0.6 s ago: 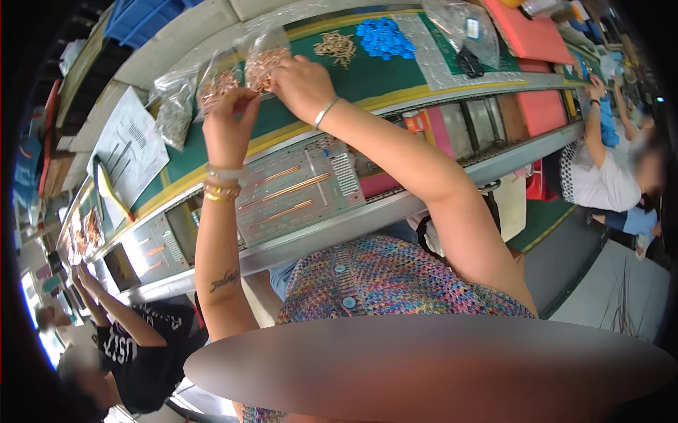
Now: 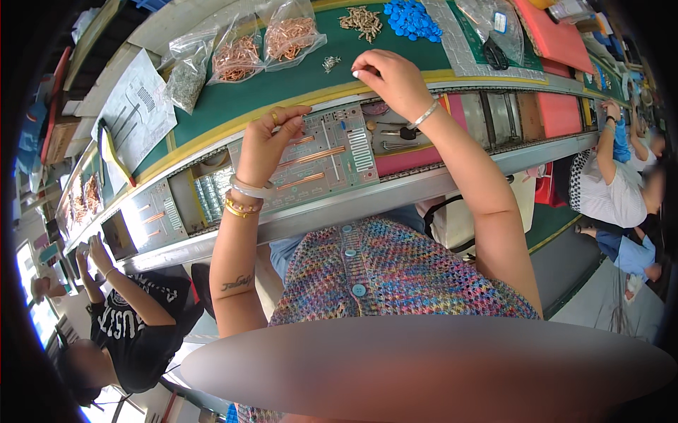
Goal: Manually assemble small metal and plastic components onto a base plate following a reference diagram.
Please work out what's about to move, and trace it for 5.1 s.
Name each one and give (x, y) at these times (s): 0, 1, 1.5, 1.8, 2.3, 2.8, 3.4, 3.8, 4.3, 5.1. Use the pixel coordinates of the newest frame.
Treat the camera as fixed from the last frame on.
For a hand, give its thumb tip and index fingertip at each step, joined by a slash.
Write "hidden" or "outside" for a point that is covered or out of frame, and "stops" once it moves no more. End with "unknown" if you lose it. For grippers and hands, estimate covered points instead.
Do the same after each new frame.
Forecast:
left hand: (300, 120)/(307, 110) (331, 122)/(331, 117) (346, 120)/(346, 112) (330, 122)/(327, 114) (331, 120)/(330, 113) (320, 134)/(330, 120) (287, 59)/(283, 53) (290, 54)/(289, 50) (290, 46)/(287, 42) (327, 117)/(327, 113)
right hand: (358, 74)/(360, 70) (370, 79)/(370, 75) (349, 106)/(346, 98) (361, 86)/(358, 82) (363, 86)/(358, 80) (367, 87)/(358, 80) (365, 87)/(362, 85) (365, 90)/(359, 87) stops

